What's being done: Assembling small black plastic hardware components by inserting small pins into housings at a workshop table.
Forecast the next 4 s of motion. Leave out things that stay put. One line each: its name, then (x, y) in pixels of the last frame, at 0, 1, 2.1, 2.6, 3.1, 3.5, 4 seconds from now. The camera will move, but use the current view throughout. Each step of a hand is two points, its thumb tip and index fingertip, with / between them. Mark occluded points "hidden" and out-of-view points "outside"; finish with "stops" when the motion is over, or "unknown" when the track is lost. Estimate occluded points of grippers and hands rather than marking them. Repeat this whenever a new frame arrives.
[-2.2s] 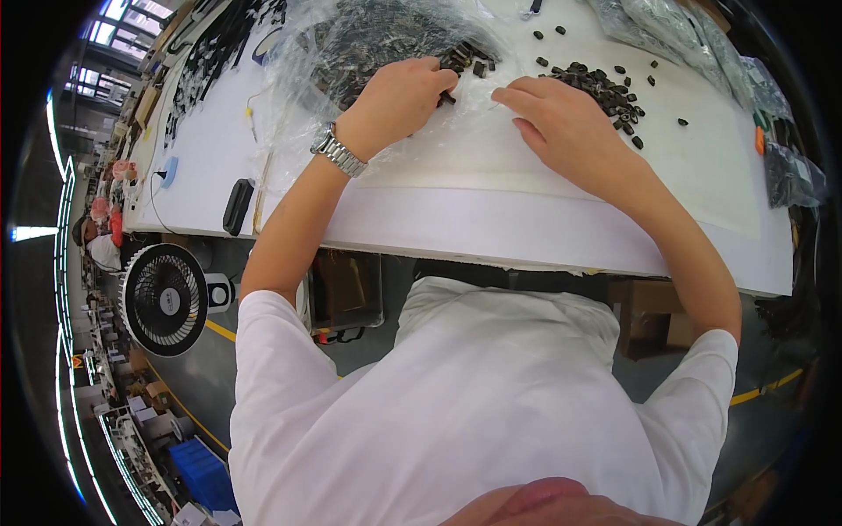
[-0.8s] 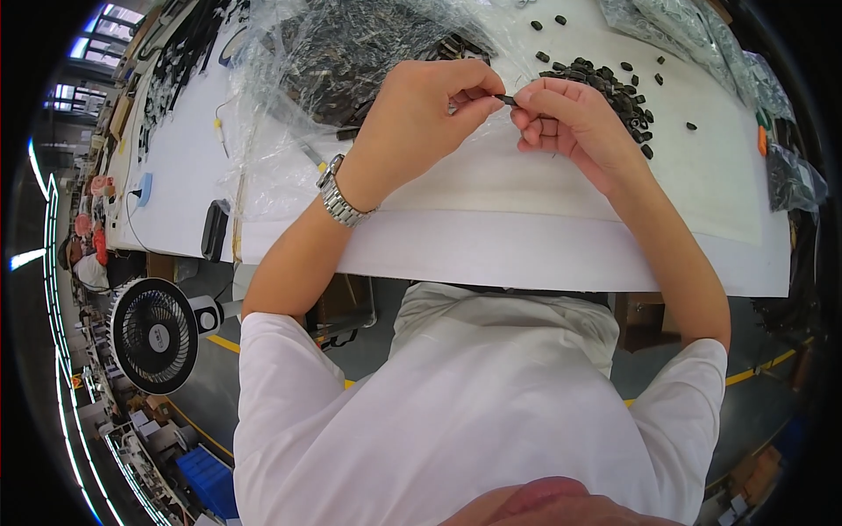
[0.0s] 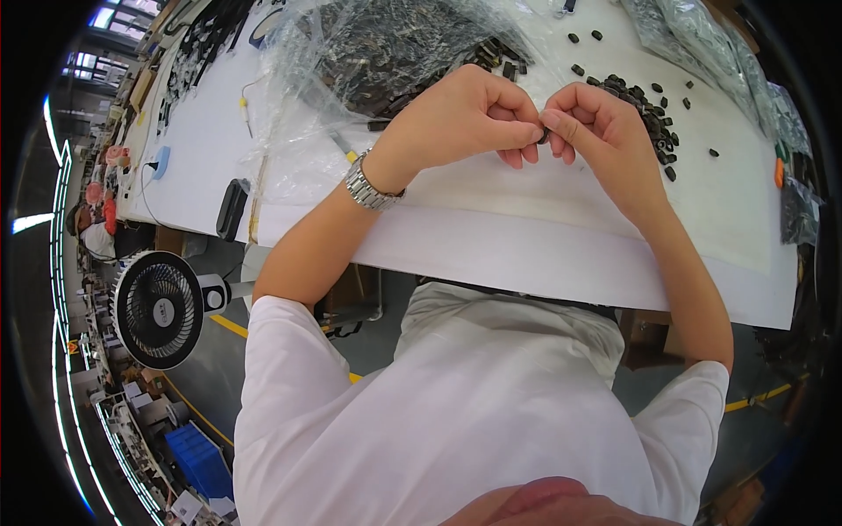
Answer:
small black plastic housing: (543, 134) hidden (549, 137) (555, 109) (541, 98) (543, 109) (545, 106)
left hand: (537, 133)/(538, 141) (558, 120)/(542, 115) (549, 144)/(537, 139) (542, 105)/(551, 104) (531, 110)/(532, 97) (531, 115)/(530, 107) (530, 114)/(526, 105)
right hand: (548, 114)/(548, 126) (585, 94)/(566, 91) (560, 140)/(559, 135) (571, 113)/(569, 102) (554, 115)/(548, 91) (555, 118)/(539, 106) (551, 119)/(545, 112)

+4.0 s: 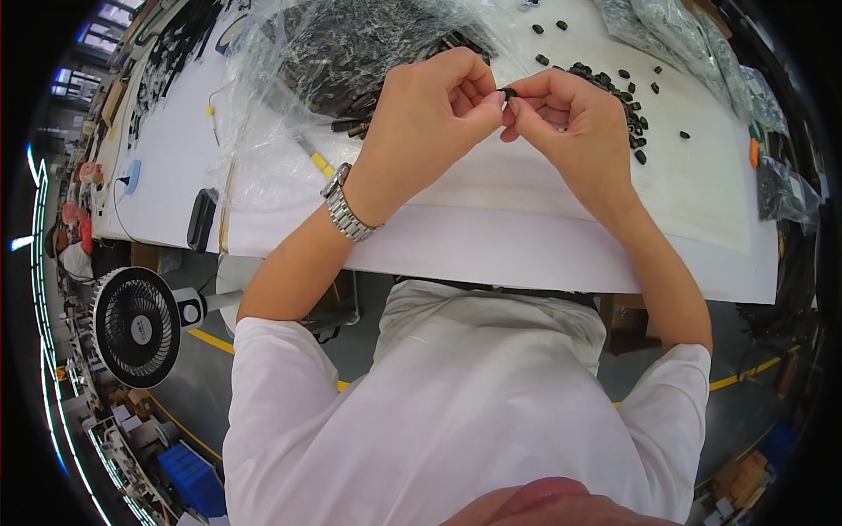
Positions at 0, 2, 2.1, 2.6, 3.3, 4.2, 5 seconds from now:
left hand: (493, 102)/(489, 94) (497, 85)/(492, 87) (498, 83)/(493, 86) (491, 96)/(480, 92) (498, 83)/(495, 89) (498, 89)/(497, 92) (506, 90)/(502, 95)
right hand: (514, 106)/(508, 99) (515, 85)/(500, 81) (515, 85)/(499, 81) (509, 98)/(494, 94) (511, 92)/(489, 91) (513, 106)/(497, 106) (524, 95)/(506, 94)

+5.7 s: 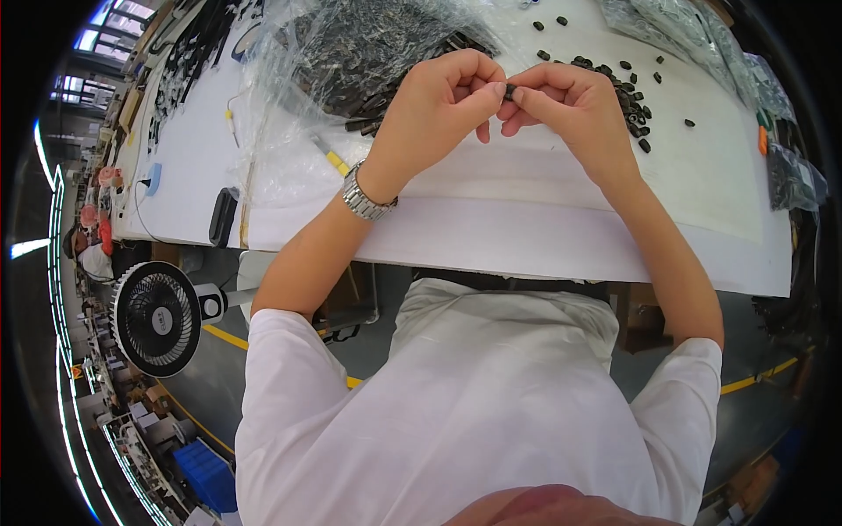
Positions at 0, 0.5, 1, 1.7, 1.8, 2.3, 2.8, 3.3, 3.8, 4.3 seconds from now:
metal tweezers with yellow handle: (331, 155) (331, 155) (331, 155) (331, 155) (331, 155) (300, 166) (292, 164) (492, 117) (509, 113) (519, 112)
small black plastic housing: (510, 92) (517, 86) (516, 84) (540, 95) (545, 106) (534, 124) (526, 118) (543, 105) (539, 104) (542, 96)
left hand: (501, 90)/(504, 86) (508, 85)/(505, 83) (510, 90)/(507, 79) (386, 100)/(388, 93) (336, 122)/(331, 117) (304, 173)/(301, 137) (294, 166)/(294, 158) (497, 122)/(497, 139) (518, 115)/(513, 150) (522, 98)/(535, 134)
right hand: (522, 92)/(507, 90) (528, 78)/(511, 97) (529, 77)/(515, 96) (552, 92)/(535, 92) (556, 99)/(539, 98) (546, 123)/(530, 121) (541, 118)/(520, 117) (558, 101)/(529, 101) (543, 111)/(521, 101) (547, 105)/(536, 106)

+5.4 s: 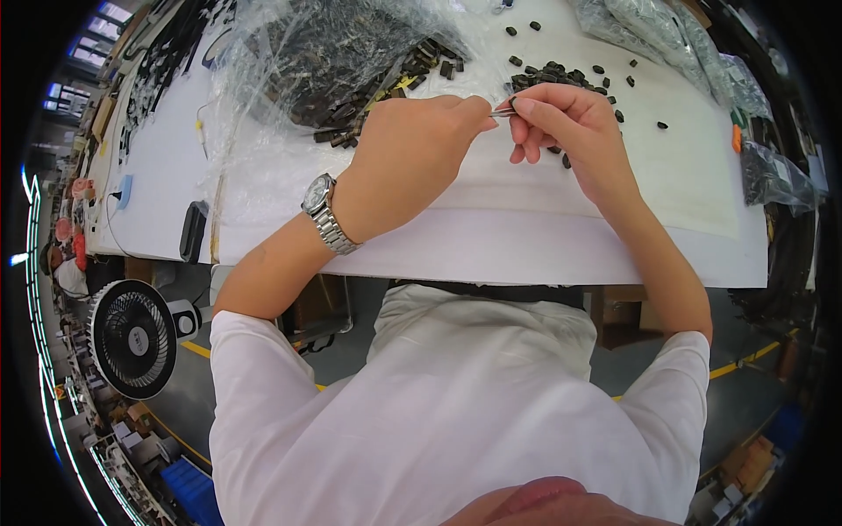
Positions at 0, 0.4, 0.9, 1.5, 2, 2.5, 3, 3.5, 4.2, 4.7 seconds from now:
metal tweezers with yellow handle: (471, 117) (473, 115) (376, 96) (412, 78) (451, 77) (447, 88) (457, 91) (481, 100) (493, 98) (479, 103)
small black plastic housing: hidden hidden hidden (457, 58) (506, 82) (507, 106) (496, 111) (506, 101) (530, 98) hidden
left hand: (489, 127)/(472, 125) (487, 120)/(480, 128) (400, 86)/(395, 79) (449, 52)/(454, 58) (492, 84)/(486, 77) (498, 105)/(493, 108) (500, 111)/(489, 112) (497, 100)/(486, 96) (510, 105)/(500, 98) (532, 133)/(521, 130)
right hand: (527, 101)/(509, 113) (512, 103)/(499, 113) (583, 94)/(575, 76) (525, 93)/(505, 85) (519, 71)/(504, 74) (519, 90)/(509, 94) (503, 98)/(497, 105) (510, 92)/(513, 105) (536, 97)/(527, 98) (540, 115)/(547, 119)

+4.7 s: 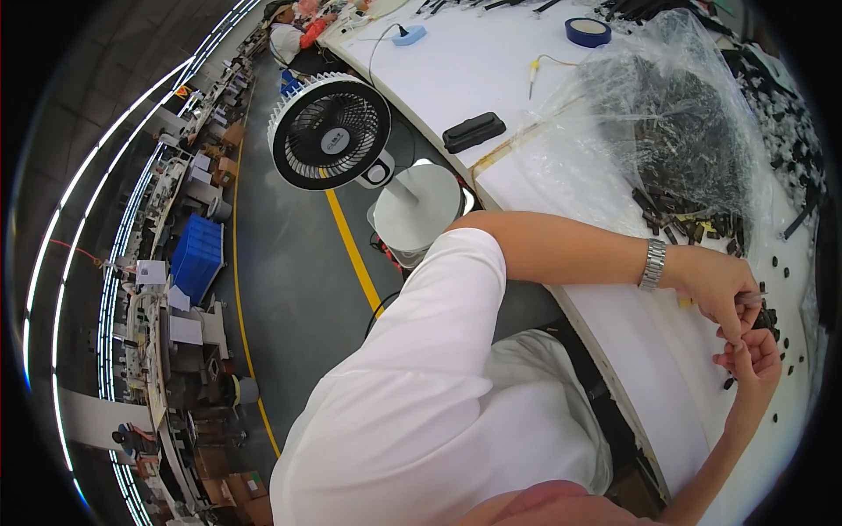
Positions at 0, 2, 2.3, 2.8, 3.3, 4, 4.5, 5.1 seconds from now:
metal tweezers with yellow handle: (737, 300) hidden (732, 259) (726, 291) (735, 285) (734, 304) hidden hidden
small black plastic housing: hidden hidden (740, 296) (747, 313) (758, 320) (753, 321) (747, 314) (746, 312)
left hand: (734, 346)/(729, 335) (744, 327)/(743, 310) (739, 297)/(737, 287) (741, 311)/(740, 302) (737, 298)/(748, 290) (735, 317)/(745, 305) (727, 310)/(732, 304) (725, 304)/(729, 303)
right hand: (740, 335)/(739, 341) (756, 331)/(758, 316) (743, 307)/(741, 292) (744, 323)/(744, 315) (753, 323)/(755, 324) (746, 326)/(753, 328) (740, 322)/(749, 321) (741, 317)/(754, 309)

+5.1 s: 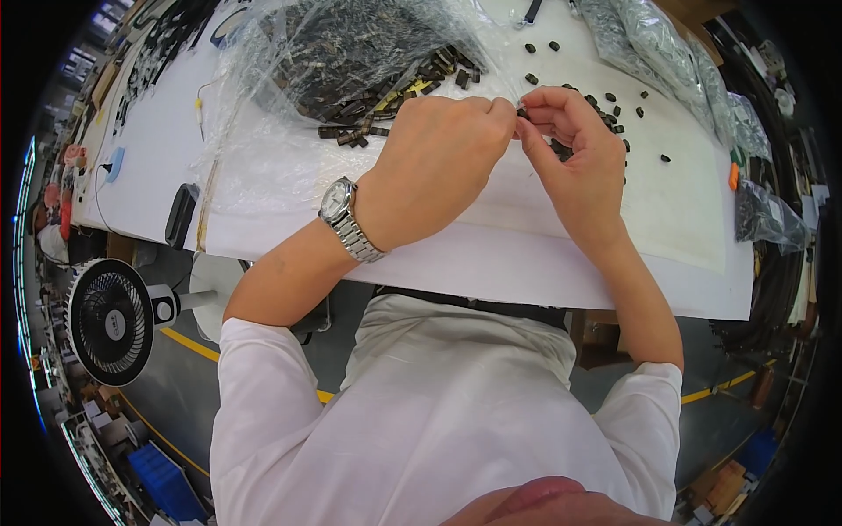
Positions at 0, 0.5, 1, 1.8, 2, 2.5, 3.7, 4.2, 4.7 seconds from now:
metal tweezers with yellow handle: hidden hidden hidden hidden (498, 142) (452, 89) (481, 124) (480, 120) (487, 125)
small black plastic housing: (522, 114) (522, 117) (524, 120) (517, 128) (498, 197) (488, 186) (523, 137) (527, 128) (520, 129)
left hand: (489, 130)/(493, 125) (481, 132)/(490, 124) (484, 136)/(493, 127) (481, 125)/(486, 124) (496, 140)/(496, 134) (469, 96)/(450, 96) (515, 134)/(509, 125) (520, 131)/(507, 118) (509, 125)/(505, 112)
right hand: (522, 123)/(530, 104) (525, 124)/(530, 95) (524, 130)/(530, 94) (525, 139)/(519, 104) (527, 144)/(510, 117) (498, 196)/(493, 179) (526, 143)/(522, 131) (543, 129)/(525, 119) (536, 130)/(522, 130)

